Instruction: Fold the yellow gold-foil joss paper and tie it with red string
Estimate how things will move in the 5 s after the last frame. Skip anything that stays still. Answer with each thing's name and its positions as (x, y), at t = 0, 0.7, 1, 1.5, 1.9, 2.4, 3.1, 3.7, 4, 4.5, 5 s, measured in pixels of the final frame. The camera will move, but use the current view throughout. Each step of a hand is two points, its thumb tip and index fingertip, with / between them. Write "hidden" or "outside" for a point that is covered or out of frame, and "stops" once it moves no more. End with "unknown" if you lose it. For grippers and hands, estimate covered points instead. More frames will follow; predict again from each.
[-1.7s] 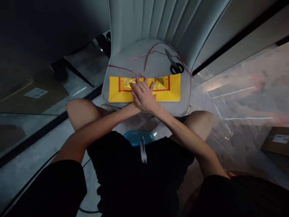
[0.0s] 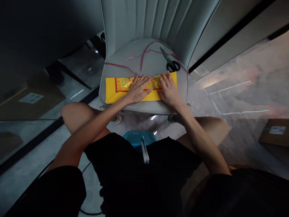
left hand: (152, 89)/(152, 80) (151, 96)/(153, 84) (152, 96)/(154, 84) (151, 96)/(153, 84) (151, 96)/(152, 84) (151, 96)/(152, 85) (150, 96)/(152, 85) (151, 96)/(152, 85) stops
right hand: (155, 89)/(154, 78) (163, 86)/(167, 72) (163, 86)/(167, 71) (162, 87)/(169, 70) (163, 85)/(171, 69) (163, 86)/(167, 71) (168, 85)/(161, 81) (162, 88)/(156, 87) (161, 93)/(153, 88) (167, 90)/(161, 79) (162, 95)/(153, 91)

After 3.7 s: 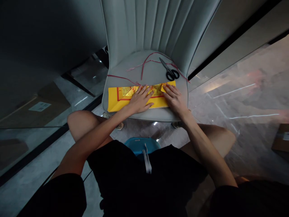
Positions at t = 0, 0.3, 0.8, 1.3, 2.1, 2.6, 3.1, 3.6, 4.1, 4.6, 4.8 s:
right hand: (163, 95)/(157, 94) (163, 100)/(154, 95) (168, 97)/(161, 87) (163, 102)/(154, 98) (166, 99)/(159, 90) (165, 102)/(156, 95) (165, 104)/(154, 99) (163, 105)/(153, 101) stops

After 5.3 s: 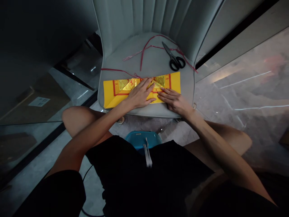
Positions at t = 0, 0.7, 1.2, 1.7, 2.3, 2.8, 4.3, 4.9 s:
right hand: (165, 101)/(153, 98) (165, 100)/(153, 97) (165, 101)/(154, 96) (162, 104)/(154, 95) (152, 115)/(149, 101) (153, 116)/(152, 100) (158, 114)/(155, 100) (163, 112)/(160, 98)

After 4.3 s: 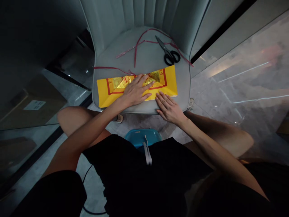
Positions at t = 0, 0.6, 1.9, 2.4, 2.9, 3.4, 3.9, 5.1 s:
right hand: (156, 111)/(152, 97) (161, 108)/(157, 95) (164, 109)/(168, 93) (141, 109)/(149, 89) (140, 105)/(152, 85) (151, 109)/(162, 89) (159, 107)/(171, 91) (139, 99)/(147, 82)

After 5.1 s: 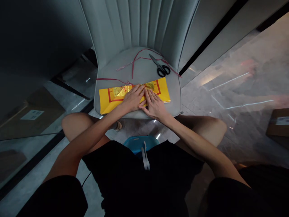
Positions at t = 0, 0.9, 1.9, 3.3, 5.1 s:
left hand: (146, 100)/(146, 89) (146, 100)/(145, 87) (146, 100)/(146, 87) (159, 115)/(166, 106) (144, 94)/(144, 83)
right hand: (137, 105)/(144, 90) (154, 111)/(163, 98) (163, 96)/(166, 98) (103, 106)/(98, 104) (139, 88)/(134, 83)

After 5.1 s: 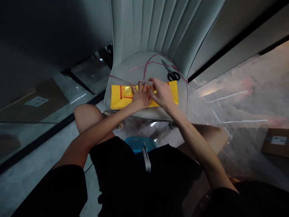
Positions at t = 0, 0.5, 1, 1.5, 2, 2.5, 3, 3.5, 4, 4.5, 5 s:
left hand: (152, 96)/(152, 86) (150, 96)/(150, 86) (150, 95)/(150, 86) (149, 96)/(151, 88) (150, 96)/(155, 90) (150, 98)/(156, 92) (150, 97)/(156, 92) (150, 97)/(154, 90) (154, 102)/(155, 92) (153, 102)/(153, 93) (151, 100)/(153, 92)
right hand: (148, 89)/(144, 84) (167, 89)/(171, 81) (168, 90)/(170, 81) (169, 89)/(169, 83) (164, 99)/(157, 96) (170, 91)/(165, 88) (164, 97)/(157, 93) (162, 101)/(154, 97) (164, 99)/(157, 91) (161, 103)/(152, 99) (162, 104)/(153, 97)

